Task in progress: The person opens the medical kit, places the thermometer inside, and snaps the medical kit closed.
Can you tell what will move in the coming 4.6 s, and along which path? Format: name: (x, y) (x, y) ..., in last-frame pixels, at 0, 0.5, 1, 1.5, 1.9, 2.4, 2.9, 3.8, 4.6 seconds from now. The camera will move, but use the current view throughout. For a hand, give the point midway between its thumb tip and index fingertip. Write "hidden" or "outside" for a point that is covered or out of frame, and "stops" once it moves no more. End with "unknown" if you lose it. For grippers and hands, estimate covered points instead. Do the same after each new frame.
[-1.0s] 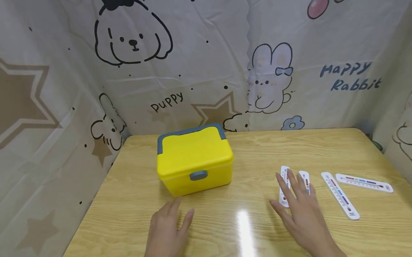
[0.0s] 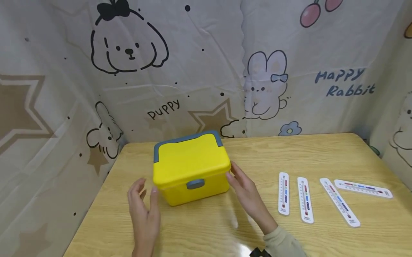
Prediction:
yellow medical kit box: (192, 168) (192, 168) (194, 170) (197, 171) (196, 171) (201, 171) (209, 172) (225, 174) (235, 177)
left hand: (151, 181) (157, 174) (161, 175) (165, 175) (166, 175) (170, 176) (176, 177) (191, 178) unknown
right hand: (228, 165) (226, 165) (227, 169) (230, 170) (230, 170) (235, 172) (243, 176) (258, 179) (270, 185)

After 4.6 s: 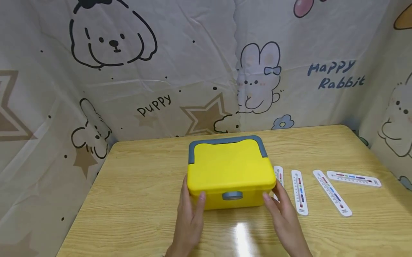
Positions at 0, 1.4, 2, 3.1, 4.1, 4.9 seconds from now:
yellow medical kit box: (230, 173) (237, 179) (237, 178) (232, 179) stops
right hand: (266, 180) (272, 190) (270, 190) (274, 181) (250, 146) (249, 148)

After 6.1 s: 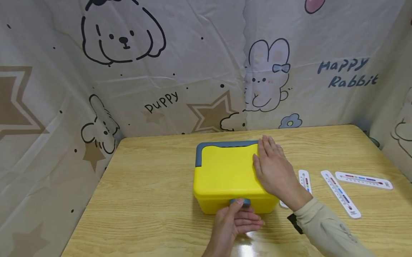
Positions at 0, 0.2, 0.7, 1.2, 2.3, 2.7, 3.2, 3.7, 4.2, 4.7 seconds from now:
left hand: (247, 202) (247, 202) (247, 205) (248, 205) (249, 210) (248, 212) (247, 212) (226, 210) (189, 187) (198, 187)

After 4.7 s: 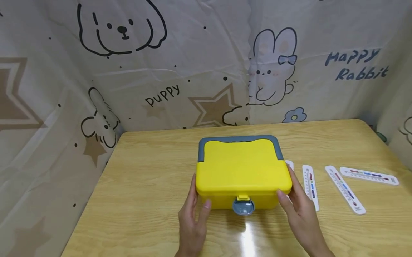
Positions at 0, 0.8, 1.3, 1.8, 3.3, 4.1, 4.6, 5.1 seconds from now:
left hand: (201, 184) (204, 186) (203, 183) (198, 170) (205, 132) (206, 131) (206, 137) (207, 138)
right hand: (279, 175) (289, 178) (296, 171) (301, 159) (279, 132) (277, 133) (274, 138) (274, 139)

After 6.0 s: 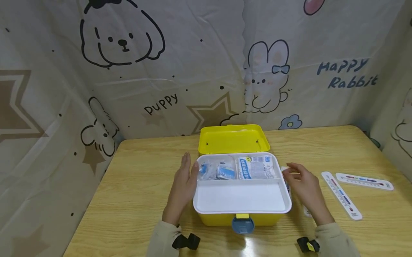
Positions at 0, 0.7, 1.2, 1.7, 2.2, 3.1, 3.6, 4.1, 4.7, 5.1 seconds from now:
white flat thermometer: (286, 180) (286, 180) (288, 183) (287, 182) (288, 179) (290, 176) (294, 172) (296, 169) (298, 165) (298, 163)
right hand: (283, 165) (292, 186) (292, 185) (291, 185) (289, 182) (289, 179) (294, 176) (298, 176) (301, 172) (301, 168)

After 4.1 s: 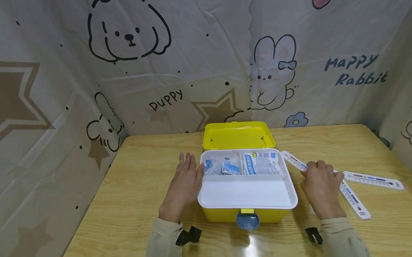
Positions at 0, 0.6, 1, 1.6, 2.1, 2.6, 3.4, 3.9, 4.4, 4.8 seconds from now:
white flat thermometer: (302, 166) (304, 162) (305, 160) (299, 160) (283, 165) (260, 178) (244, 193) (242, 197) (239, 201) (239, 201)
left hand: (198, 159) (197, 157) (198, 157) (203, 158) (206, 160) stops
right hand: (303, 173) (307, 169) (308, 166) (302, 166) (287, 169) (265, 178) (247, 191) (246, 195) (242, 196) (242, 196)

